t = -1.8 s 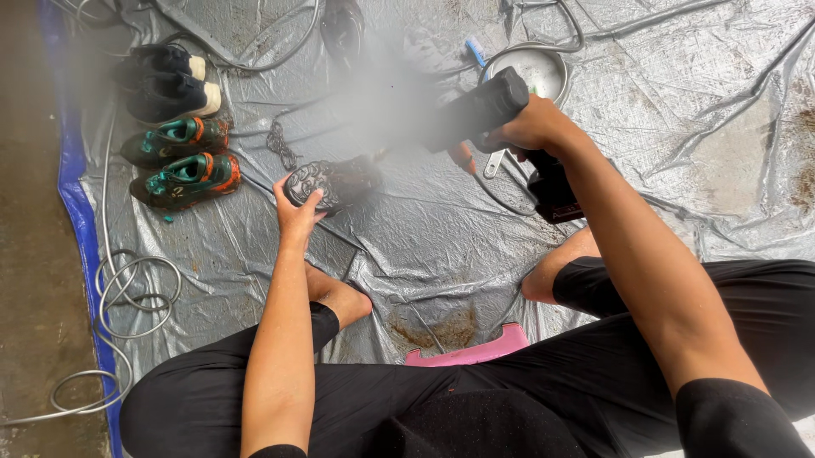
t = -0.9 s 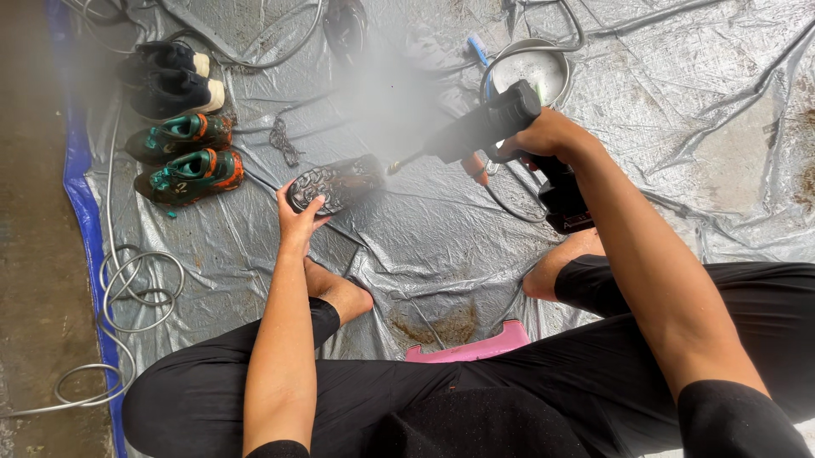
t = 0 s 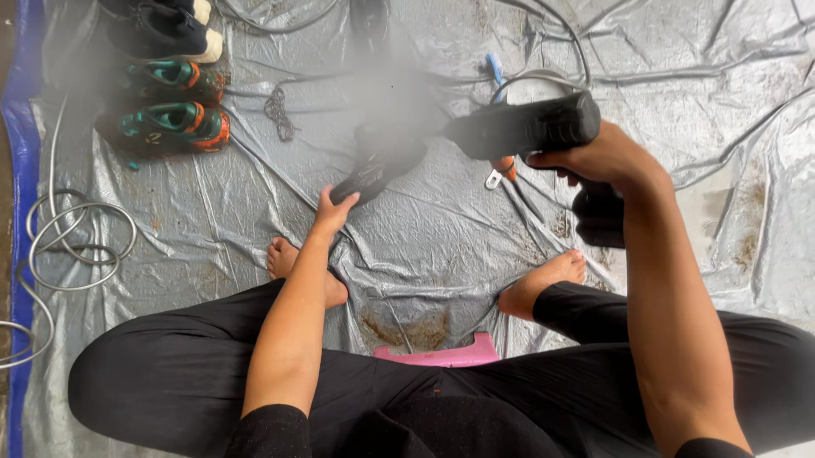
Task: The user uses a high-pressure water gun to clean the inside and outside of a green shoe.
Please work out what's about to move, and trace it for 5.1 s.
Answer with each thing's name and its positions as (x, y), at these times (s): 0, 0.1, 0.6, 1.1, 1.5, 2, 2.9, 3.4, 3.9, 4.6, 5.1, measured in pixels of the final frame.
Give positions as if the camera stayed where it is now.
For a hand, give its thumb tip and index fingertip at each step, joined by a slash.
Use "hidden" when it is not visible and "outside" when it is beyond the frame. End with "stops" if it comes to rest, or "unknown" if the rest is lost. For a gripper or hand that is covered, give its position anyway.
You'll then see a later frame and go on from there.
dark hiking boot with tan tongue: (378, 168) (381, 166) (373, 165) (350, 155) (347, 158) (350, 151) (348, 165) (353, 163) (358, 163) (383, 167) (389, 167)
black cordless pressure water gun: (525, 129) (523, 130) (512, 138) (502, 137) (505, 139) (517, 140) (513, 140) (508, 133) (507, 139) (520, 135) (522, 134)
left hand: (359, 192)/(331, 186) (352, 185)/(331, 188) (344, 171)/(323, 182) (328, 149)/(298, 154) (325, 154)/(293, 158) (328, 149)/(294, 147) (308, 160)/(313, 176) (325, 155)/(325, 166) (332, 153)/(328, 163) (346, 148)/(352, 175) (358, 142)/(355, 169)
right hand: (535, 165)/(558, 168) (532, 170)/(550, 171) (524, 176)/(546, 181) (513, 176)/(534, 182) (515, 176)/(535, 179) (527, 179)/(544, 180) (526, 175)/(556, 177) (521, 170)/(547, 178) (521, 177)/(550, 183) (531, 175)/(569, 190) (534, 177)/(568, 190)

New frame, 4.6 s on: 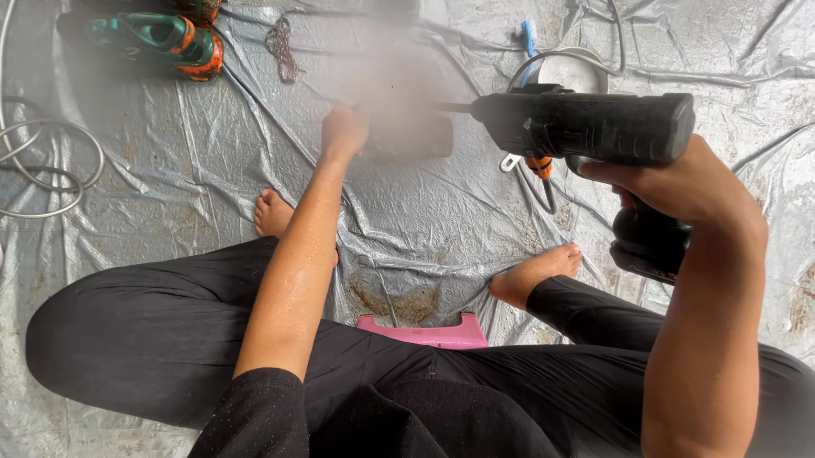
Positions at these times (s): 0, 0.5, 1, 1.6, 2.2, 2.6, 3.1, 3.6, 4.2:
dark hiking boot with tan tongue: (401, 131) (405, 132) (406, 133) (388, 115) (368, 90) (368, 92) (363, 91) (373, 84) (376, 84)
black cordless pressure water gun: (582, 126) (585, 126) (583, 126) (623, 115) (610, 119) (568, 124) (536, 135) (565, 132) (581, 118)
left hand: (364, 103)/(365, 135) (376, 98)/(367, 128) (370, 115)/(370, 129) (367, 100)/(365, 106) (350, 79)/(341, 57) (353, 87)/(331, 57) (360, 82)/(322, 56) (361, 79)/(332, 44) (359, 81)/(330, 40)
right hand: (584, 174)/(623, 197) (588, 176)/(623, 197) (585, 175)/(624, 199) (617, 169)/(658, 199) (608, 174)/(647, 204) (573, 174)/(602, 191) (542, 177)/(569, 191) (572, 184)/(603, 198) (582, 174)/(616, 203)

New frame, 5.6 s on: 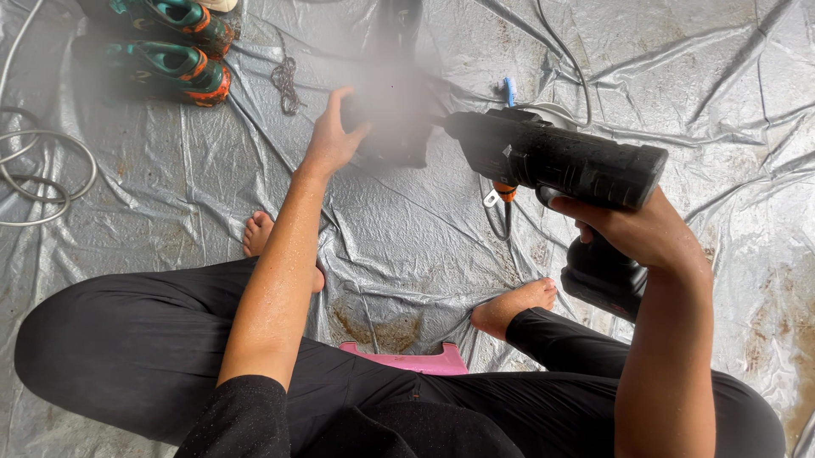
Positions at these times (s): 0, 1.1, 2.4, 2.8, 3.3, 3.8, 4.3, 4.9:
dark hiking boot with tan tongue: (385, 130) (381, 147) (361, 154) stops
black cordless pressure water gun: (555, 156) (540, 155) (537, 170) (528, 178) (527, 181) (534, 170) stops
left hand: (366, 127)/(356, 93) (356, 138)/(358, 103) (352, 127)/(340, 112) (350, 124)/(336, 112) (350, 124)/(334, 112) (340, 119)/(326, 112) (341, 121)/(329, 111) (329, 121)/(314, 116)
right hand: (555, 205)/(582, 226) (541, 201)/(566, 222) (539, 212)/(561, 226) (534, 219)/(554, 228) (536, 222)/(555, 229) (543, 212)/(567, 225) (542, 208)/(566, 224) (541, 209)/(563, 217)

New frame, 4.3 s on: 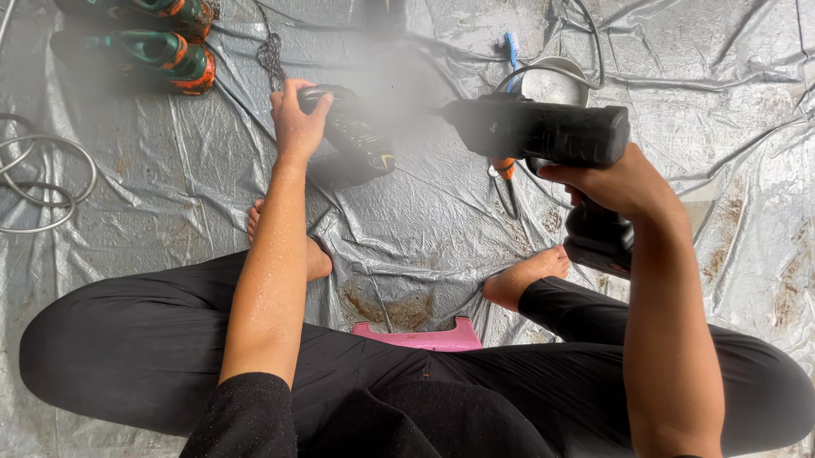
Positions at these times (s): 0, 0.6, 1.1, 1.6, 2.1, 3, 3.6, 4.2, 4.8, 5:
dark hiking boot with tan tongue: (352, 132) (348, 132) (352, 130) (354, 129) (352, 128) (350, 126) (360, 116) (363, 108) stops
black cordless pressure water gun: (536, 130) (534, 132) (528, 139) (531, 148) (546, 146) (542, 147) (521, 142) (517, 143) (516, 141) (525, 141)
left hand: (327, 98)/(314, 88) (315, 99)/(300, 94) (319, 97)/(302, 92) (322, 96)/(305, 92) (317, 96)/(300, 93) (309, 96)/(294, 97) (318, 90)/(308, 78) (319, 94)/(317, 78) (323, 93)/(323, 76) (325, 90)/(326, 75)
right hand: (545, 175)/(572, 191) (544, 177)/(568, 183) (539, 185)/(567, 185) (546, 192)/(571, 193) (560, 192)/(583, 186) (557, 194)/(582, 188) (535, 190)/(562, 190) (533, 188)/(554, 181) (531, 185)/(562, 183) (539, 183)/(561, 177)

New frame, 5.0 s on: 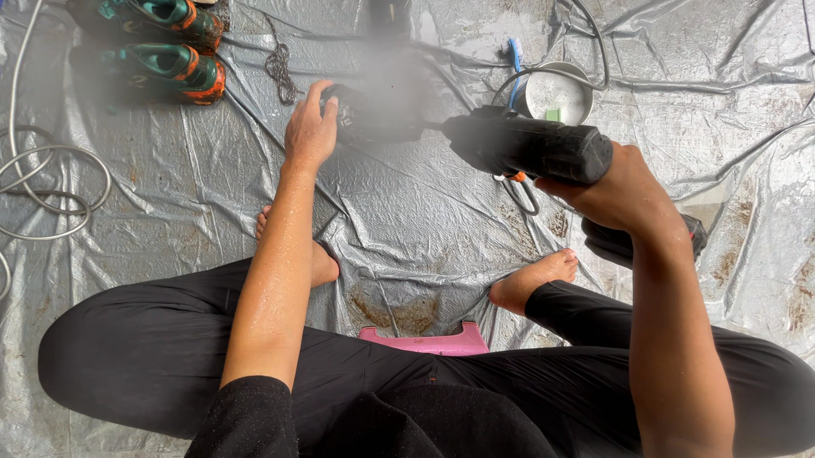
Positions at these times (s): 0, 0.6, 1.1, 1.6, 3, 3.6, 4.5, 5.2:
dark hiking boot with tan tongue: (372, 113) (363, 112) (358, 117) (359, 117) (368, 142) (352, 152) (355, 154) (344, 151)
black cordless pressure water gun: (527, 145) (527, 126) (540, 126) (528, 147) (567, 148) (517, 164) (498, 177) (455, 171)
left hand: (331, 99)/(332, 84) (331, 145)/(324, 88) (343, 139)/(314, 96) (342, 131)/(315, 101) (330, 134)/(313, 111) (363, 143)/(347, 160) (327, 133)/(324, 141) (332, 130)/(328, 165)
right hand: (542, 186)/(564, 180) (537, 164)/(560, 146) (552, 168)/(578, 153) (546, 182)/(569, 173) (582, 187)/(607, 176) (537, 198)/(569, 200) (525, 215)/(551, 213) (473, 203)/(497, 200)

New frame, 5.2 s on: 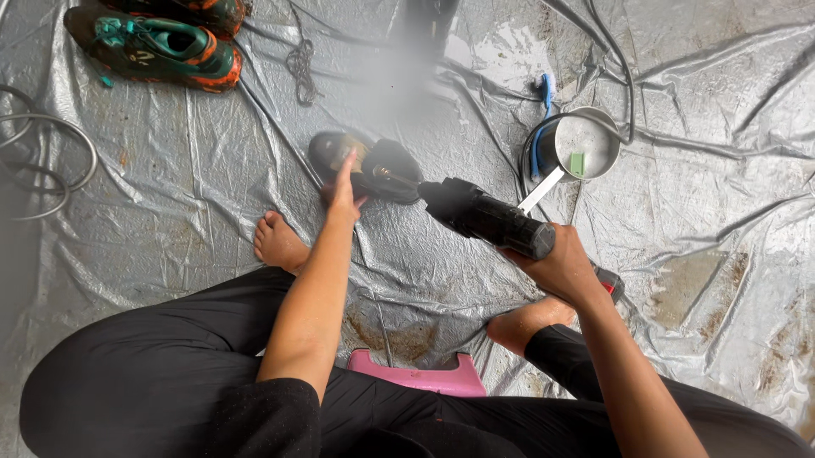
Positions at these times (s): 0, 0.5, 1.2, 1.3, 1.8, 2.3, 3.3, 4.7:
dark hiking boot with tan tongue: (365, 168) (371, 155) (370, 158) (367, 158) (345, 100) (355, 106) (362, 96) (369, 92)
black cordless pressure water gun: (489, 218) (502, 217) (505, 212) (512, 219) (534, 232) (545, 209) (559, 211) (567, 223)
left hand: (359, 147)/(344, 177) (360, 135)/(335, 149) (357, 135)/(321, 162) (346, 132)/(323, 156) (327, 53)/(302, 57) (342, 49)/(295, 54) (351, 37)/(316, 41) (350, 39)/(323, 47)
right hand: (504, 255)/(529, 254) (518, 256)/(544, 262) (513, 248)/(537, 256) (523, 258)/(543, 263) (535, 272)/(549, 278) (538, 254)/(565, 237) (552, 252)/(556, 260) (558, 259)/(559, 273)

